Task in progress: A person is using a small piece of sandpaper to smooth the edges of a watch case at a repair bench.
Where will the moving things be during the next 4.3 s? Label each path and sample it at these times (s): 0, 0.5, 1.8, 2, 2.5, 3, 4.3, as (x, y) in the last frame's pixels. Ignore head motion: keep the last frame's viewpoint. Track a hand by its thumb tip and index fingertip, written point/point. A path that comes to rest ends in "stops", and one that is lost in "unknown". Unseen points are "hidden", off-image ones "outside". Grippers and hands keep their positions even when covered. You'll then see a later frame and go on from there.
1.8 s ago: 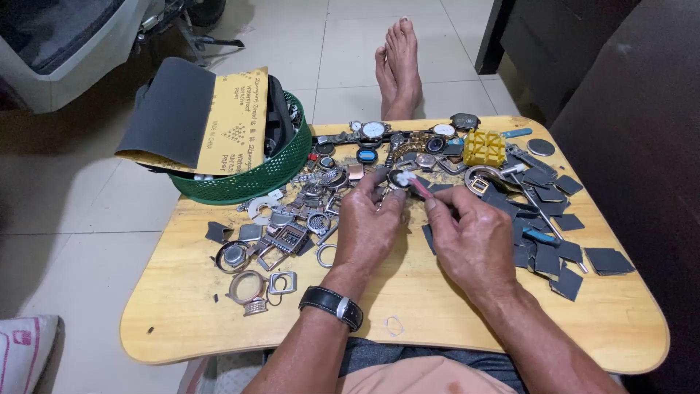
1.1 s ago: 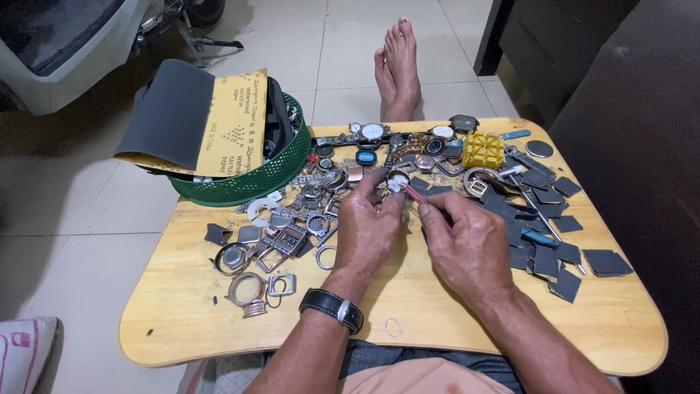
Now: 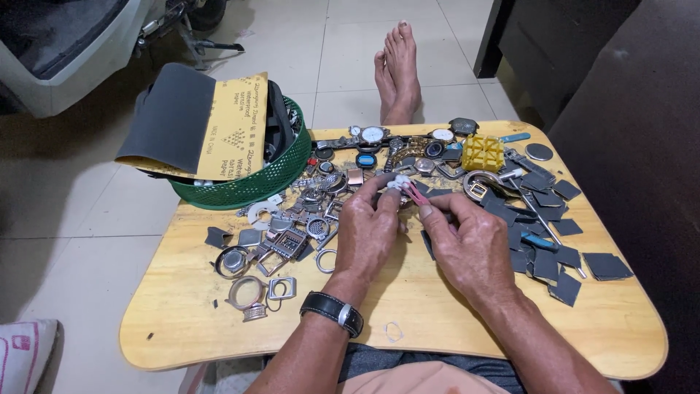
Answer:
left hand: (391, 195)/(396, 178) (389, 196)/(388, 176) (391, 200)/(378, 177) (404, 207)/(397, 180) (404, 207)/(397, 180) (402, 203)/(389, 178) (401, 200)/(391, 176)

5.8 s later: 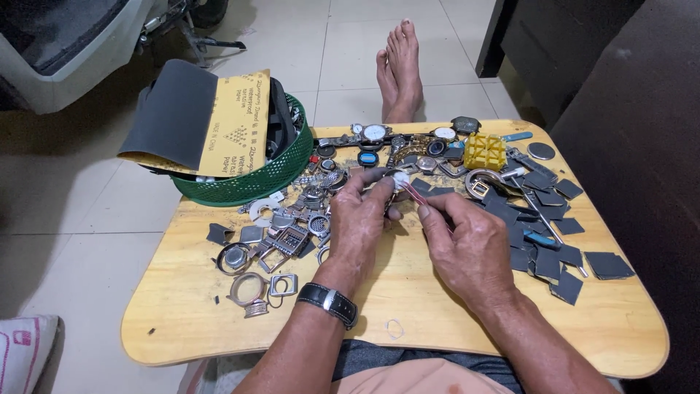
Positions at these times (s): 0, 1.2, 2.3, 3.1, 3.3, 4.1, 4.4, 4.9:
left hand: (389, 180)/(386, 173) (393, 176)/(385, 171) (397, 195)/(389, 172) (401, 195)/(390, 171) (396, 193)/(385, 172) (391, 190)/(382, 171) (389, 189)/(382, 171) (381, 177)/(384, 167)
right hand: (422, 208)/(419, 206) (418, 209)/(417, 205) (426, 204)/(421, 204) (431, 199)/(426, 199) (436, 202)/(433, 202) (432, 208)/(429, 207) (424, 208)/(419, 208) (419, 213)/(415, 207)

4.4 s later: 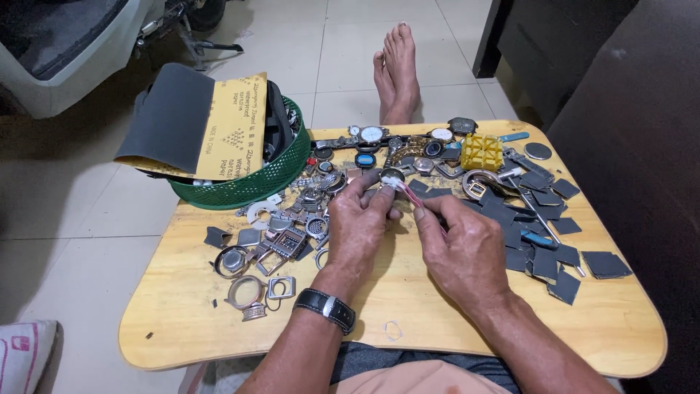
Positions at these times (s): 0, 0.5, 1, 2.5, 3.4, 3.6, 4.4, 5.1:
pink tool with white tip: (410, 195) (407, 197) (408, 197) (421, 184) (408, 192) (420, 183) (408, 200) (418, 194)
left hand: (387, 192)/(379, 173) (378, 180)/(381, 170) (379, 181)/(385, 172) (395, 195)/(389, 176) (394, 196)/(388, 177) (393, 195)/(386, 176) (385, 176)/(382, 169) (383, 188)/(386, 178)
right hand: (421, 210)/(416, 210) (416, 215)/(412, 209) (419, 212)/(415, 209) (433, 201)/(429, 200) (416, 208)/(413, 207) (429, 200)/(427, 200) (419, 217)/(415, 213) (429, 211)/(426, 210)

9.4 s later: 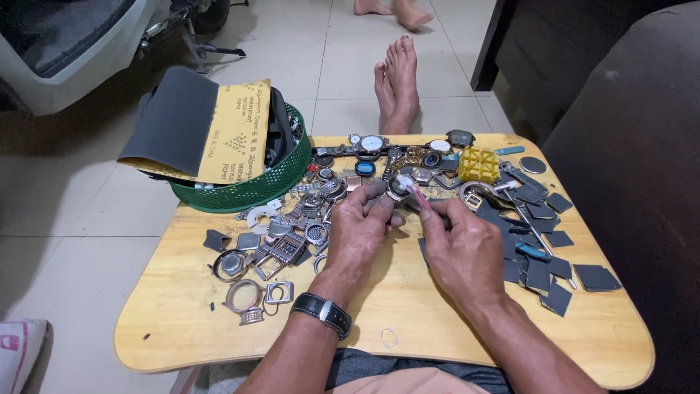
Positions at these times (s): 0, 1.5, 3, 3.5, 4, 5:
pink tool with white tip: (419, 196) (419, 200) (405, 208) (419, 200) (420, 194) (422, 193)
left hand: (386, 204)/(386, 187) (386, 205)/(387, 189) (381, 186)/(383, 186) (386, 194)/(385, 187) stops
right hand: (429, 215)/(425, 215) (432, 219)/(426, 220) (414, 226)/(412, 220) (429, 218)/(425, 216) (431, 213)/(425, 212) (433, 211)/(428, 211)

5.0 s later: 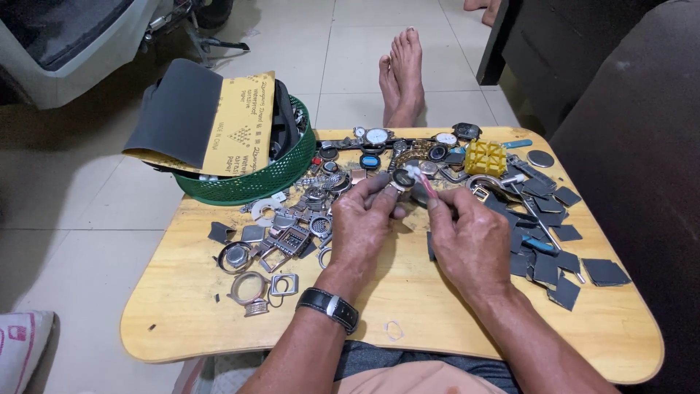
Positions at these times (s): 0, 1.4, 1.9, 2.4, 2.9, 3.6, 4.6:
pink tool with white tip: (427, 184) (424, 182) (426, 190) (422, 196) (422, 187) (413, 194) (428, 186)
right hand: (438, 203)/(432, 202) (438, 201)/(433, 202) (434, 209)/(431, 209) (431, 214)/(427, 214) (430, 206)/(428, 206) (422, 209)/(418, 211) (441, 205)/(435, 206)

